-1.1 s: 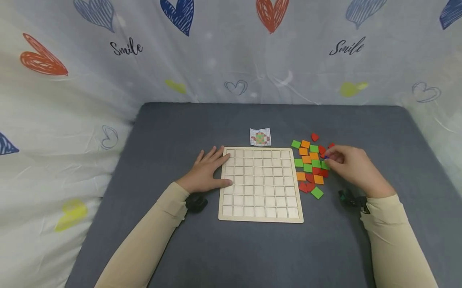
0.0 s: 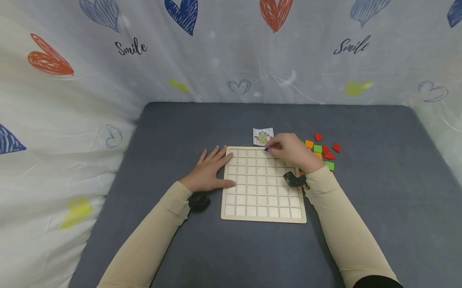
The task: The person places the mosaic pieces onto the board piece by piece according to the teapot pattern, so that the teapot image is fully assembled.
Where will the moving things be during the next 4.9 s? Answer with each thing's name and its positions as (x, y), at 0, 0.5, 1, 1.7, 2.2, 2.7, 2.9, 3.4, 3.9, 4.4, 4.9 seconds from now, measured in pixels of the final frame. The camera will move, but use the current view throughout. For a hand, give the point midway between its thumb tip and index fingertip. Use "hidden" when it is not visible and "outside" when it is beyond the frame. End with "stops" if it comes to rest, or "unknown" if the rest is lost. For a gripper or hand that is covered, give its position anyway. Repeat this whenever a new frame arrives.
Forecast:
blue semicircle tile: (266, 150) (259, 155) stops
orange square tile: (307, 152) (307, 152) (307, 152) hidden hidden (306, 151) (306, 151) (303, 150) (284, 151) (263, 160) (261, 161)
right hand: (265, 149) (257, 154) (258, 155) (268, 149) (296, 149) (301, 151) (302, 151) (301, 150) (282, 152) (262, 159) (258, 161)

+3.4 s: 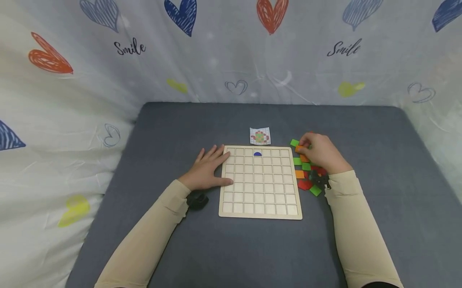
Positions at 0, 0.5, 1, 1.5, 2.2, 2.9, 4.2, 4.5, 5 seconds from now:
orange square tile: (299, 149) (280, 149) (260, 159) stops
red quarter-circle tile: (320, 148) (320, 148) (320, 148) (320, 148) (320, 148) hidden (318, 145) (310, 141) (272, 150)
right hand: (297, 149) (278, 151) (259, 158) (255, 159) (258, 159) (300, 142) (315, 145) (309, 144) (272, 151)

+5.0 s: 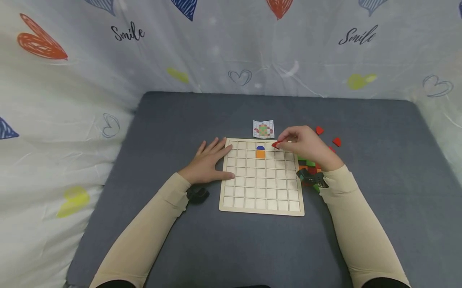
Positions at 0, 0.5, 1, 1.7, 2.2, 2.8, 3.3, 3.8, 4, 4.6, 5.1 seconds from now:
red quarter-circle tile: (276, 145) (253, 150) (251, 155) stops
red quarter-circle tile: (312, 170) (312, 170) (312, 170) (312, 170) (312, 170) (312, 170) (312, 170) (312, 170) (312, 169) (314, 169) (299, 161)
right hand: (276, 146) (252, 149) (248, 154) (250, 153) (265, 147) (295, 161) (309, 173) (311, 175) (313, 174) (310, 176) (306, 165)

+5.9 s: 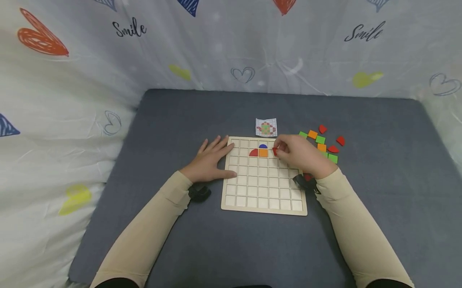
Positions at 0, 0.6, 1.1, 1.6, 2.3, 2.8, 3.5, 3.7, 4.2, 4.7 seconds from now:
green square tile: hidden hidden hidden hidden (304, 154) (306, 155) (296, 156) (289, 159) (275, 161) (273, 163)
right hand: (275, 151) (270, 152) (269, 153) (279, 150) (301, 154) (303, 158) (297, 157) (289, 159) (276, 162) (273, 162)

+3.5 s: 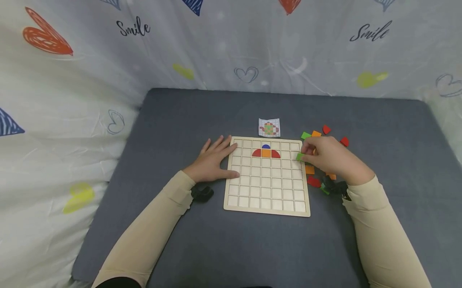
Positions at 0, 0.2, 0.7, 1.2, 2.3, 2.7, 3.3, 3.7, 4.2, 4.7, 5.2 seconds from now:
green square tile: (300, 157) (292, 159) (278, 161) stops
green square tile: (316, 161) (316, 161) (316, 161) (316, 161) (316, 161) (316, 161) (316, 161) (317, 160) (309, 156) (298, 154) (279, 155)
right hand: (300, 157) (293, 160) (279, 163) (276, 163) (281, 161) (294, 157) (312, 161) (314, 162) (308, 158) (295, 153) (277, 154)

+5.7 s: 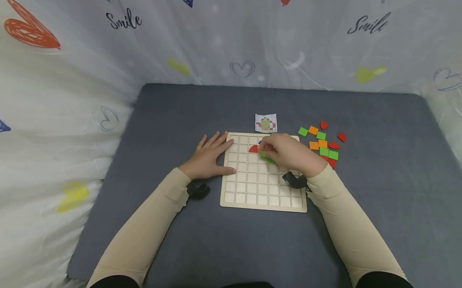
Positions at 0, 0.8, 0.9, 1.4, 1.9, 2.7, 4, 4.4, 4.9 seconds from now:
green square tile: (302, 132) (302, 132) (302, 132) (302, 132) (302, 132) (304, 131) (287, 136) (266, 145) (253, 157)
right hand: (260, 155) (259, 158) (259, 158) (265, 150) (290, 132) (298, 130) (286, 132) (264, 142) (250, 155)

